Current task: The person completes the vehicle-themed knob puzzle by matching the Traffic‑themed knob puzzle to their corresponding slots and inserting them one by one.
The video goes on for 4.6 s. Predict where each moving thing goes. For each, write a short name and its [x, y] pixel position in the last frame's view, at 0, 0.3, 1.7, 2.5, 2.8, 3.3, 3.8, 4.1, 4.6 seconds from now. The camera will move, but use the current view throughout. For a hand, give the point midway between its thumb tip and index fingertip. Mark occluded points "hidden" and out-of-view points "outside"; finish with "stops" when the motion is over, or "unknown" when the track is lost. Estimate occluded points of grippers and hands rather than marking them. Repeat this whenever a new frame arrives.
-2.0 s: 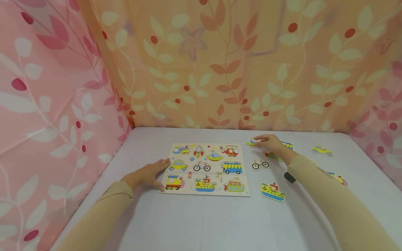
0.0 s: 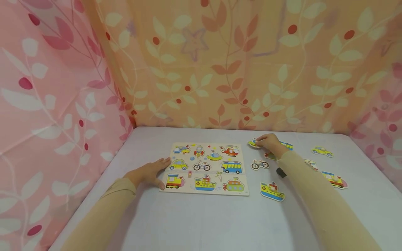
yellow and blue UFO puzzle piece: [255, 144] [256, 143] [246, 148] [237, 149] [233, 150] [225, 153] [217, 156] stops
right hand: [256, 143] [257, 141] [246, 146] [238, 148] [233, 149] [224, 152] [218, 154] [215, 156] [213, 156]

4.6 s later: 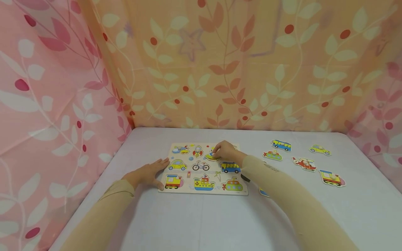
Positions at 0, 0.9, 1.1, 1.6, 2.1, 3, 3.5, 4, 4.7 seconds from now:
right hand: [212, 156] [212, 156] [215, 153] [234, 147] [258, 147] [285, 153] [299, 158] [307, 161] [306, 163]

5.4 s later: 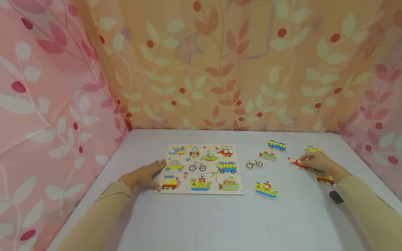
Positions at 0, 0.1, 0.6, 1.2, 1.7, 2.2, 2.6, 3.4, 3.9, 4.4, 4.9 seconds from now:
red helicopter puzzle piece: [300, 163] [300, 163] [296, 161] [287, 159] [274, 157] [261, 156] [252, 155] [240, 153] [235, 153] [230, 152] [226, 151]
right hand: [300, 163] [300, 162] [296, 160] [285, 157] [273, 155] [260, 154] [251, 153] [240, 152] [235, 151] [229, 151] [226, 151]

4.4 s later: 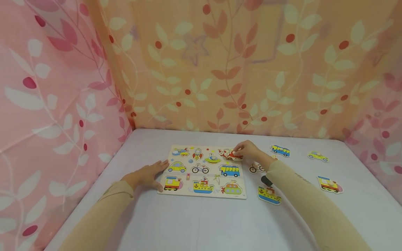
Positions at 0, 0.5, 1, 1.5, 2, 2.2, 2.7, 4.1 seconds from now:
right hand: [233, 154] [229, 154] [227, 154] [234, 151] [255, 149] [262, 150] [276, 150] [312, 151]

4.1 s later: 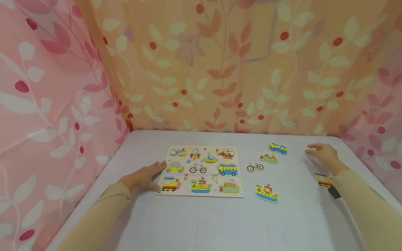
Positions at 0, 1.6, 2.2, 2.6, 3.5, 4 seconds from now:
yellow car puzzle piece: hidden hidden hidden hidden [273, 154] [261, 156]

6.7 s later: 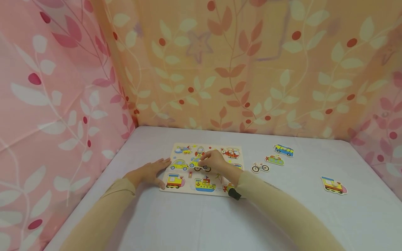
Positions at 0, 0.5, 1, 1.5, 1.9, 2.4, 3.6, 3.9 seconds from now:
yellow car puzzle piece: [200, 164] [190, 165] [181, 166] stops
right hand: [198, 164] [189, 165] [183, 165] [179, 166] [179, 164] [192, 156] [238, 157] [247, 159]

